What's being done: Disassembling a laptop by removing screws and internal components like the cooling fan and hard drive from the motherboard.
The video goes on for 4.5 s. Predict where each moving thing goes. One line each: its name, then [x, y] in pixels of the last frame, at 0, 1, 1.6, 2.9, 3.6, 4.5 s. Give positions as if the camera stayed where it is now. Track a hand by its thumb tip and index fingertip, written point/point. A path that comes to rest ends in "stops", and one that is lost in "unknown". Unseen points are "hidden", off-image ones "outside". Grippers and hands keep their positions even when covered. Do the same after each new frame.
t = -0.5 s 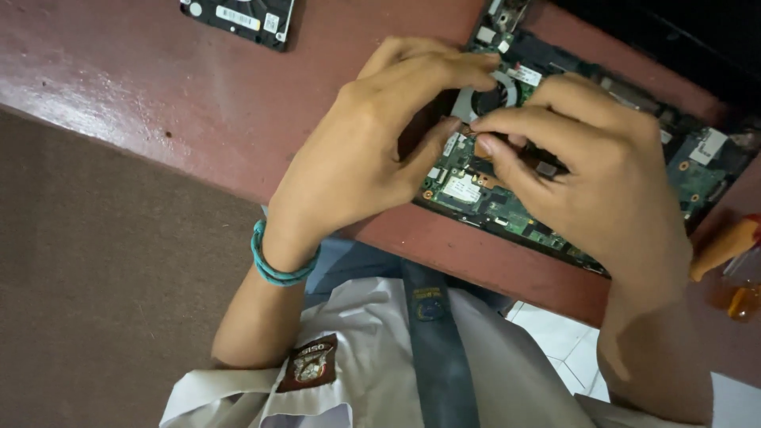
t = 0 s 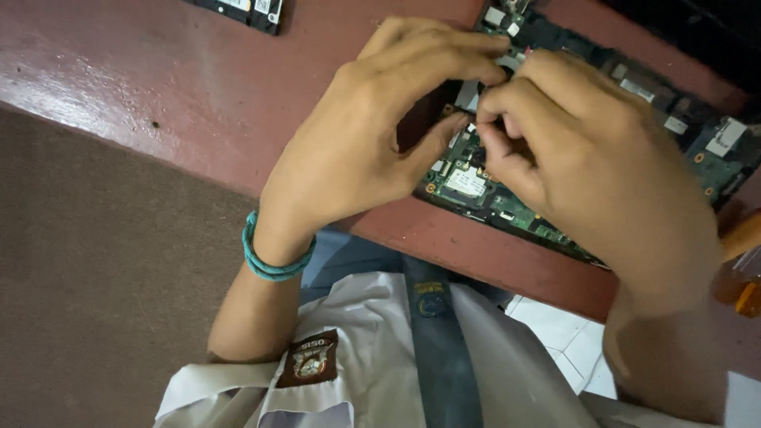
left hand: [465, 115]/[497, 73] [454, 140]/[471, 64] [434, 143]/[483, 90] [486, 139]/[495, 135] [488, 138]/[505, 83] [500, 148]/[502, 90]
right hand: [501, 111]/[508, 126] [506, 122]/[511, 143] [497, 125]/[496, 141] [538, 101]/[530, 108] [521, 106]/[519, 119] [571, 82]/[539, 89]

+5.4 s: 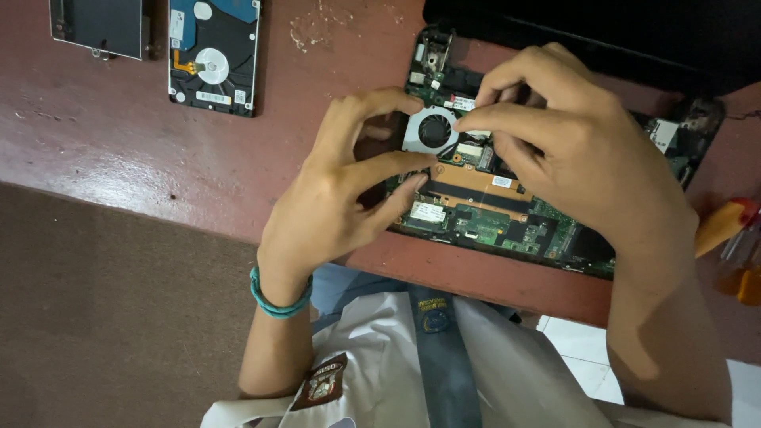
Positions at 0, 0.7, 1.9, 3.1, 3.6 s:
yellow-orange screwdriver: [718, 229] [718, 229] [718, 229] [706, 407] outside
left hand: [428, 177]/[431, 162] [416, 177]/[428, 167] outside [465, 314]/[478, 312] [472, 319]/[484, 317]
right hand: [492, 111]/[468, 122] [495, 114]/[467, 121] [697, 223]/[684, 242] [733, 420]/outside [636, 407]/[687, 408]

